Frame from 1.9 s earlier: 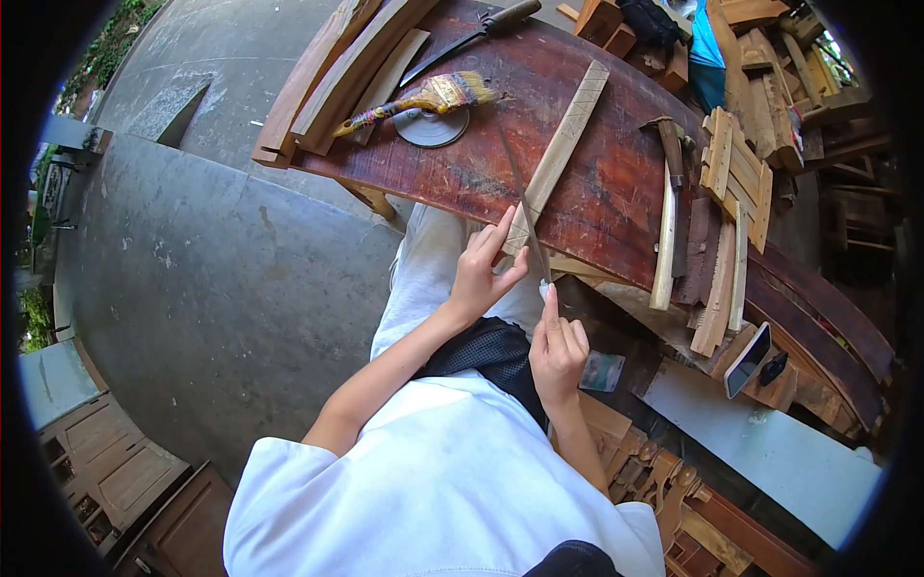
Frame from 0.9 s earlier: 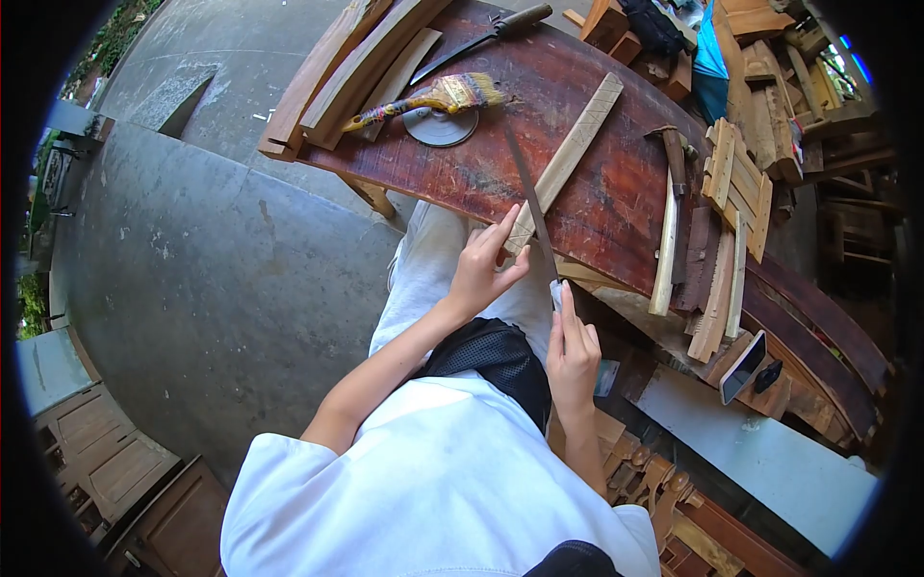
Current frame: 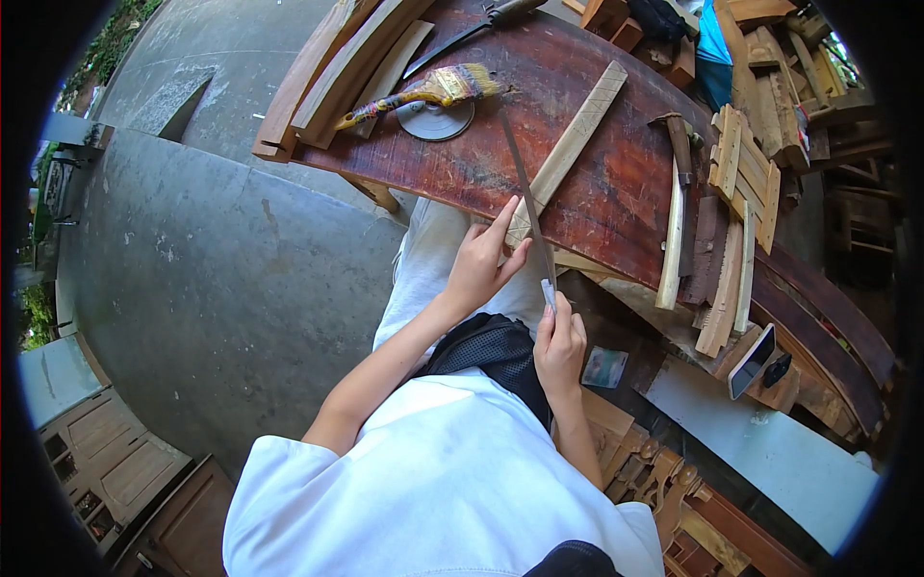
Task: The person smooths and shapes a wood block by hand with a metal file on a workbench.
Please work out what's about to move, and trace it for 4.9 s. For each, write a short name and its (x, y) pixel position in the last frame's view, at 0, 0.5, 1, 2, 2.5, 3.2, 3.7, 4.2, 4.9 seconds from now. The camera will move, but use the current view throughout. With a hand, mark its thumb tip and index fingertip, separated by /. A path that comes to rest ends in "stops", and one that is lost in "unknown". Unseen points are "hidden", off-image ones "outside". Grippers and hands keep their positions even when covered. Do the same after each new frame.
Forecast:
right hand: (547, 309)/(554, 289) (543, 310)/(550, 289) (540, 307)/(541, 301) (538, 304)/(540, 299) (540, 301)/(543, 299) (540, 308)/(543, 306) (540, 310)/(544, 312) (542, 309)/(543, 309) (537, 292)/(539, 295)

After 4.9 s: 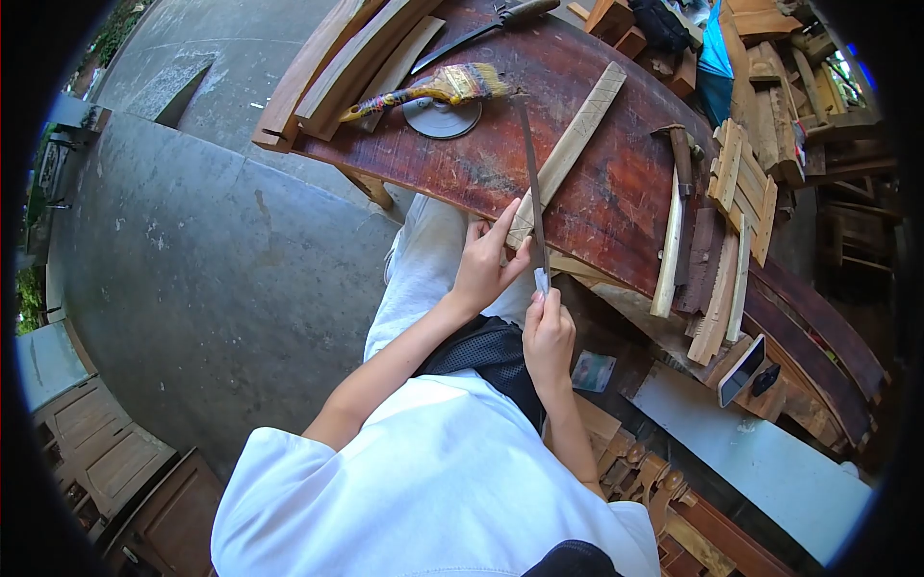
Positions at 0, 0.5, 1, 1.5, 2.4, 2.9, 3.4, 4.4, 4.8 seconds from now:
long metal file with white handle: (536, 196) (534, 187) (534, 177) (533, 167) (530, 170) (528, 175) (528, 175) (534, 189) (533, 191)
right hand: (536, 296)/(537, 298) (535, 286)/(538, 289) (533, 277)/(536, 278) (532, 273)/(537, 276) (530, 274)/(537, 278) (534, 277)/(541, 282) (533, 277)/(541, 284) (538, 286)/(538, 294) (536, 286)/(537, 293)

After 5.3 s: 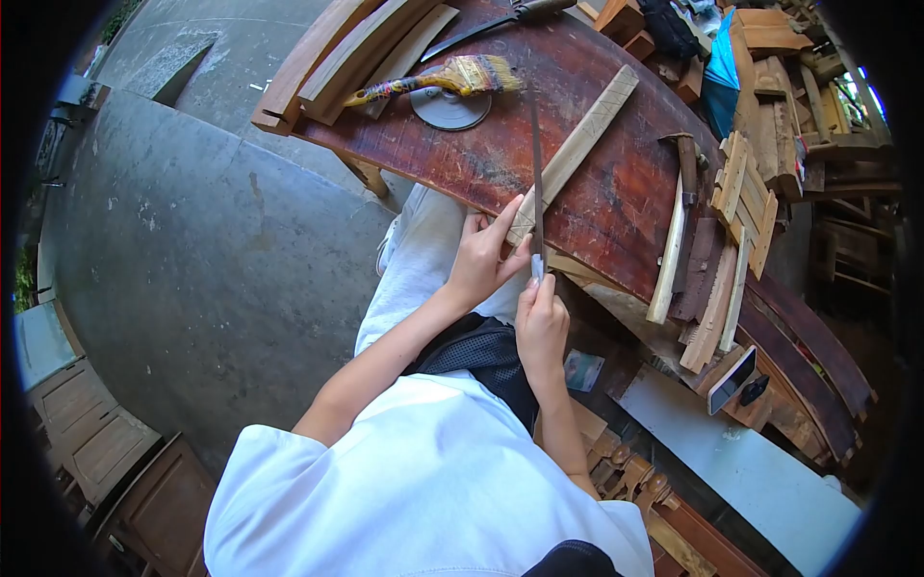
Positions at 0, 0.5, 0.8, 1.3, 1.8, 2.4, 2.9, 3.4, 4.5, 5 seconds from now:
long metal file with white handle: (537, 173) (537, 170) (537, 182) (535, 198) (534, 198) (533, 171) (533, 185) (534, 174) (534, 186) (536, 165)
right hand: (529, 285)/(535, 290) (530, 279)/(536, 285) (528, 287)/(534, 293) (529, 303)/(535, 309) (530, 301)/(537, 305) (529, 279)/(536, 285) (530, 287)/(537, 291) (529, 276)/(536, 281) (530, 289)/(537, 293) (530, 274)/(538, 278)

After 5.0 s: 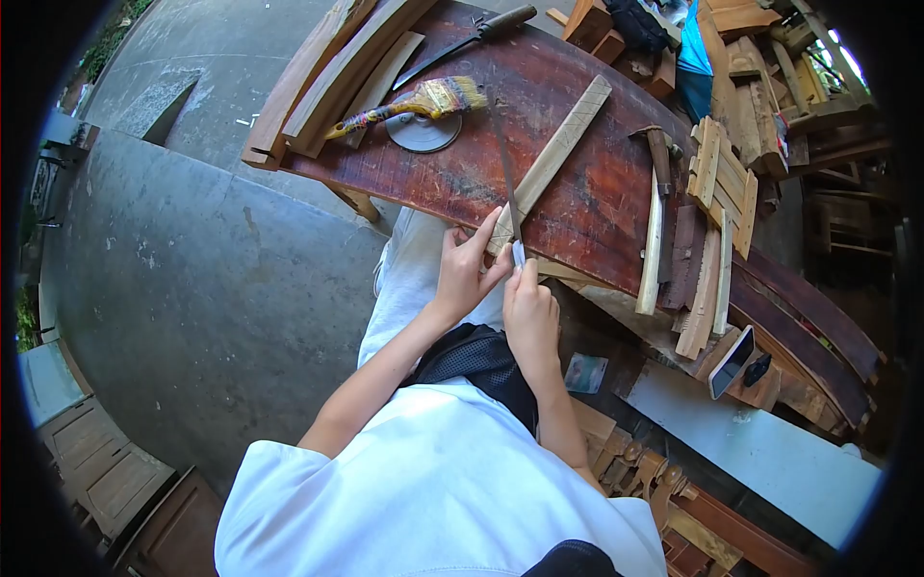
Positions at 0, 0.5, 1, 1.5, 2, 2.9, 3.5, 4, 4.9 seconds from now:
long metal file with white handle: (508, 176) (510, 193) (512, 198) (509, 184) (511, 188) (510, 195) (509, 183) (508, 184) (511, 202)
right hand: (514, 279)/(522, 282) (517, 291)/(525, 296) (516, 297)/(525, 301) (515, 287)/(524, 289) (515, 292)/(524, 294) (514, 299)/(523, 301) (511, 286)/(519, 288) (511, 286)/(518, 289) (513, 302)/(521, 304)

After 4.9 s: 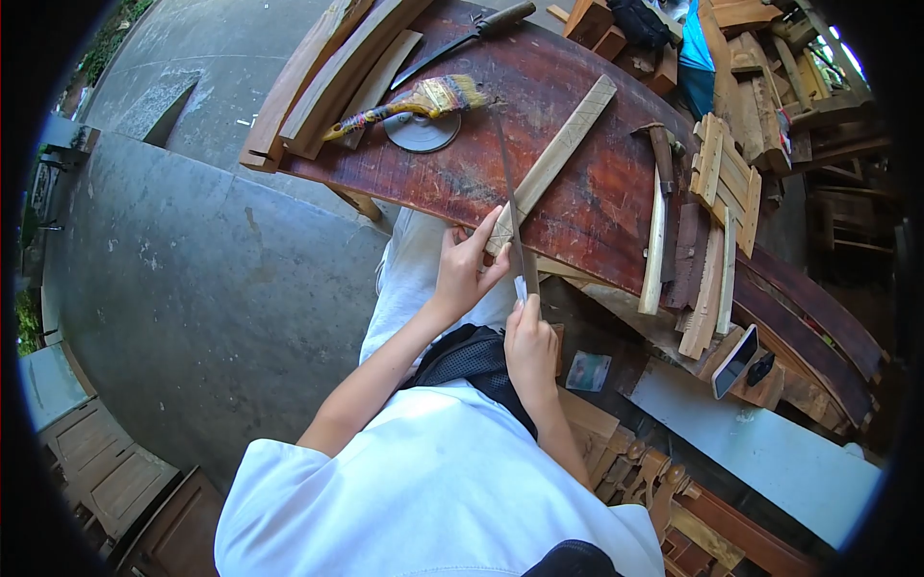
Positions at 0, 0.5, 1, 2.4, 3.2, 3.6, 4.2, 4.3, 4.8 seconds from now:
long metal file with white handle: (511, 202) (512, 197) (510, 181) (511, 197) (511, 194) (513, 197) (512, 180) (512, 180) (515, 201)
right hand: (514, 302)/(523, 305) (512, 292)/(521, 293) (512, 280)/(521, 283) (513, 295)/(523, 297) (512, 293)/(523, 292) (511, 296)/(522, 298) (510, 277)/(520, 277) (512, 280)/(522, 282) (511, 294)/(522, 296)

